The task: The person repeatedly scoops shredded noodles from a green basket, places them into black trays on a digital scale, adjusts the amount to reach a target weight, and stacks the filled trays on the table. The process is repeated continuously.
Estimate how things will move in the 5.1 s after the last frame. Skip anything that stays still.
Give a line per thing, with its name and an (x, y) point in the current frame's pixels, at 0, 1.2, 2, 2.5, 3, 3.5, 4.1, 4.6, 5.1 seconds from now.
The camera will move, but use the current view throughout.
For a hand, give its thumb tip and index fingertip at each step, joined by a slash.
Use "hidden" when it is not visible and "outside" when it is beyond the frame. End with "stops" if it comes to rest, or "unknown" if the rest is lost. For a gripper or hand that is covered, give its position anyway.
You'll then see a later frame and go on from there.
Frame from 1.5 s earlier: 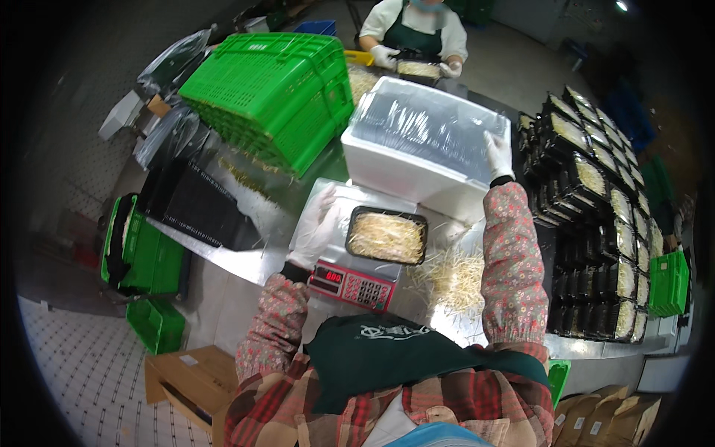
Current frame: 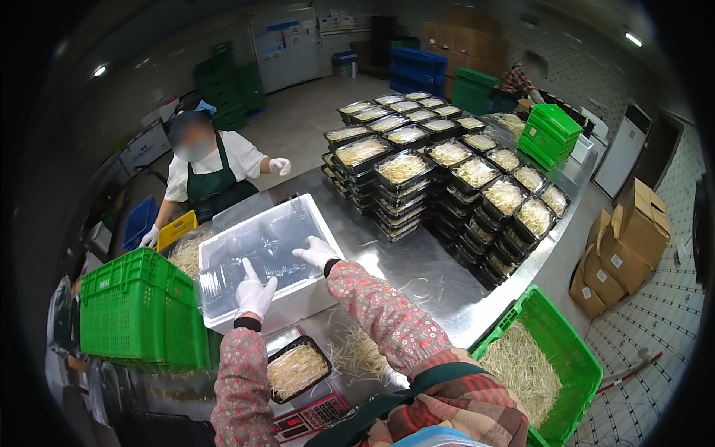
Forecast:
black plastic tray of sprouts: (297, 370) (297, 370) (297, 370) (297, 370) (298, 375) (294, 380) (333, 354) (419, 243) (419, 242)
clear plastic lid: hidden (325, 222) (263, 359) (283, 382) (291, 378) (288, 384) (336, 353) (420, 242) (419, 241)
left hand: (273, 281)/(240, 259) (292, 280)/(259, 266) (186, 330)/(216, 308) (267, 380)/(263, 372) (262, 376)/(264, 372) (278, 407)/(278, 402) (332, 365)/(316, 347) (342, 356)/(330, 339) (294, 388)/(286, 380)
right hand: (295, 254)/(310, 240) (327, 226)/(338, 228) (298, 353)/(271, 327) (316, 341)/(307, 334) (300, 342)/(302, 343) (328, 371)/(333, 364) (360, 348)/(367, 344) (429, 253)/(433, 258) (369, 270)/(372, 251)

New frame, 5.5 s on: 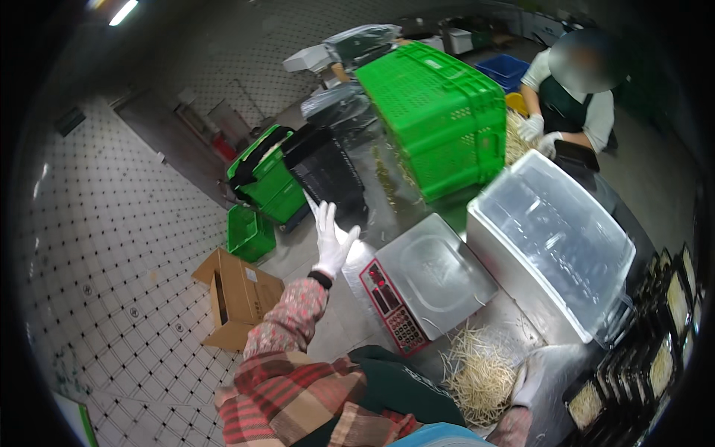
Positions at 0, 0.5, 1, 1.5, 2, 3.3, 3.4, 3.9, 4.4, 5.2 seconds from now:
black plastic tray: hidden (306, 145) (434, 209) (493, 375) stops
left hand: (355, 234)/(333, 209) (306, 167)/(311, 162) (392, 239)/(395, 237) (254, 446)/outside outside (421, 398)/(419, 391) (422, 392)/(419, 385) outside outside outside
right hand: (527, 366)/(539, 354) (520, 389)/(525, 382) (459, 411)/(466, 406) outside outside outside outside outside outside outside

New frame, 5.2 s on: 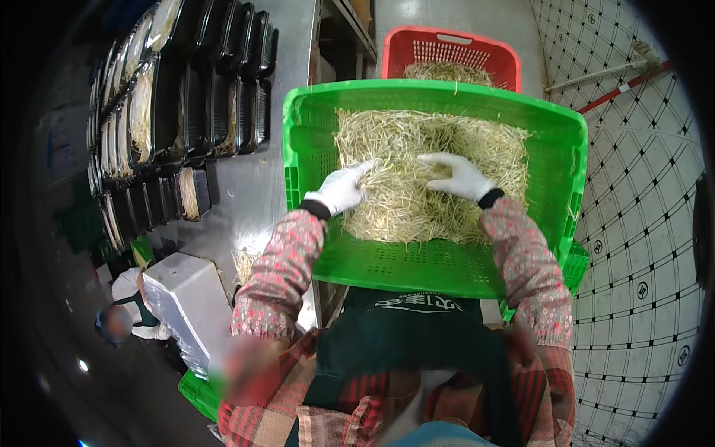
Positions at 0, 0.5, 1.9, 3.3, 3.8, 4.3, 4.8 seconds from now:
bunch of pale sprouts: hidden hidden hidden hidden (405, 155) (453, 128) (415, 143)
left hand: (365, 190)/(374, 162) (374, 244)/(380, 197) (383, 229)/(400, 189) (382, 210)/(401, 182) (386, 179)/(391, 122) (376, 183)/(391, 161) (363, 207)/(359, 185)
right hand: (429, 185)/(420, 160) (409, 241)/(387, 214) (418, 211)/(423, 158) (425, 165)/(420, 126) (426, 172)/(421, 127) (453, 141)/(459, 148) (406, 161)/(427, 130)

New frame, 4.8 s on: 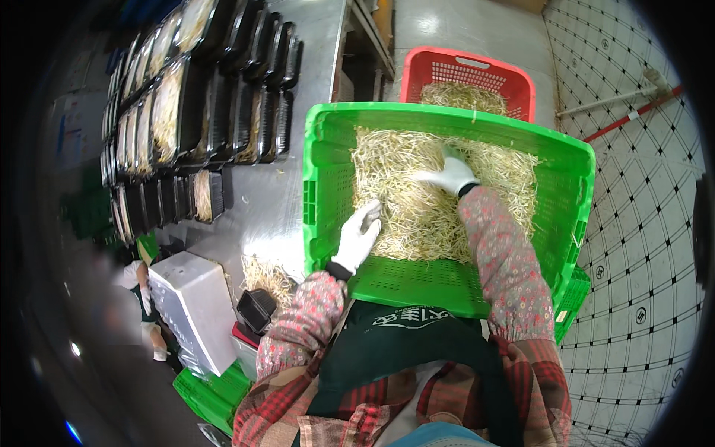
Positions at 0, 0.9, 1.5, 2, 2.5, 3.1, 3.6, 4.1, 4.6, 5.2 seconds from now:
black plastic tray: (256, 310) (256, 310) (260, 297) (242, 352) (253, 362) (243, 369) stops
bunch of pale sprouts: (430, 165) (434, 172) (452, 180) (318, 295) (245, 352) (243, 362) (241, 370) stops
small handful of pale sprouts: hidden hidden hidden hidden hidden hidden hidden (271, 276) (260, 290) (270, 289)
left hand: (376, 225)/(374, 203) (250, 328)/(245, 333) (253, 312)/(252, 313) (250, 351)/(231, 349) (261, 365)/(244, 364) (262, 358)/(245, 353) (252, 362)/(222, 366) (288, 291)/(268, 284) (286, 313)/(270, 304) (309, 343)/(303, 330)
right hand: (420, 183)/(441, 153) (431, 186)/(439, 153) (451, 199)/(454, 152) (255, 339)/(241, 336) (265, 361)/(250, 359) (253, 371)/(238, 357) (237, 326)/(211, 310) (286, 271)/(258, 263) (266, 286)/(260, 277) (277, 285)/(261, 284)

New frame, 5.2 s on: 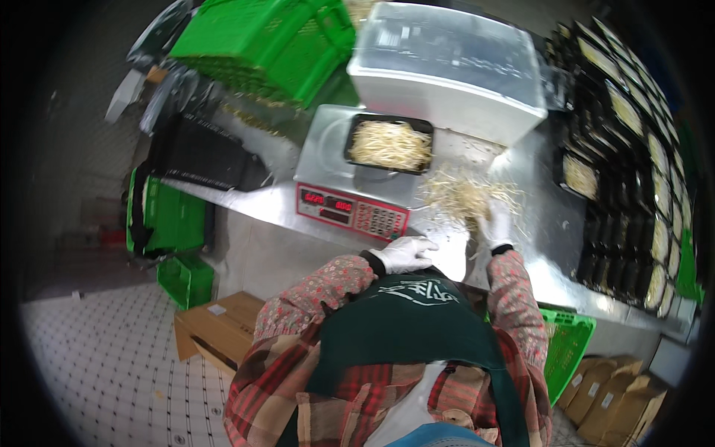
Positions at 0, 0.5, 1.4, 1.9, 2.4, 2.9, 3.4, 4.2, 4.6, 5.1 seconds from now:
clear plastic lid: hidden hidden hidden hidden hidden hidden hidden (561, 91) (554, 89) (614, 31)
bunch of pale sprouts: (389, 145) (389, 145) (389, 145) (389, 145) (389, 145) (397, 148) (406, 146) (398, 146) stops
small handful of pale sprouts: (474, 201) (475, 149) (469, 152) (477, 181) hidden hidden hidden hidden hidden hidden
left hand: (430, 264)/(436, 248) (340, 169)/(343, 147) (383, 145)/(384, 118) (388, 169)/(384, 120) (371, 154)/(370, 119) (375, 145)/(381, 124) (402, 161)/(402, 126) (405, 158)/(404, 125) (405, 163)/(398, 118) (294, 96)/(332, 89)
right hand: (479, 215)/(484, 195) (475, 168)/(476, 146) (482, 164)/(485, 153) (482, 190)/(485, 174) (468, 189)/(480, 158) (435, 167)/(439, 137) (453, 136)/(456, 137) (385, 134)/(400, 131) (579, 97)/(598, 108) (633, 81)/(631, 73)

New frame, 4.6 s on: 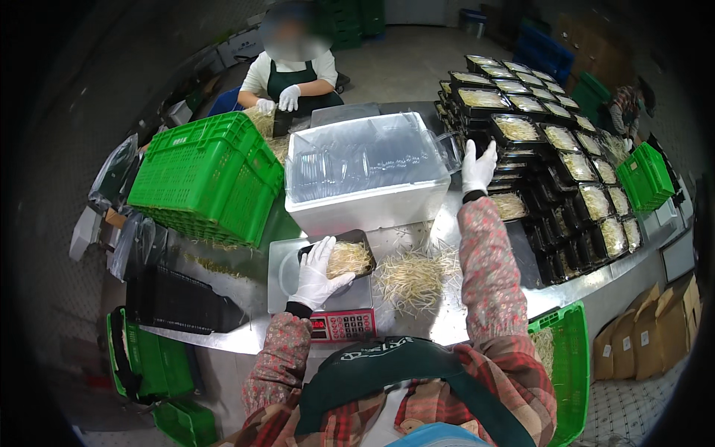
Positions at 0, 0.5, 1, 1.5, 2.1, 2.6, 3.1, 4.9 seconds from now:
black plastic tray: (338, 259) (338, 259) (338, 259) (343, 260) (340, 261) (359, 253) (489, 218) (515, 200)
clear plastic lid: (451, 151) (473, 78) (329, 244) (342, 258) (339, 260) (359, 252) (490, 216) (517, 196)
bunch of pale sprouts: (345, 259) (345, 259) (345, 259) (343, 261) (341, 262) (359, 253) (489, 216) (517, 197)
left hand: (355, 272)/(337, 238) (252, 247)/(278, 232) (294, 267)/(273, 233) (305, 250)/(306, 248) (309, 281)/(310, 279) (353, 261)/(359, 255) (422, 283)/(410, 251) (443, 276)/(458, 265)
right hand: (472, 145)/(492, 143) (501, 111)/(498, 104) (369, 230)/(360, 198) (360, 230)/(364, 230) (374, 255)/(382, 257) (388, 282)/(396, 285) (506, 222)/(507, 227) (470, 396)/(469, 392)

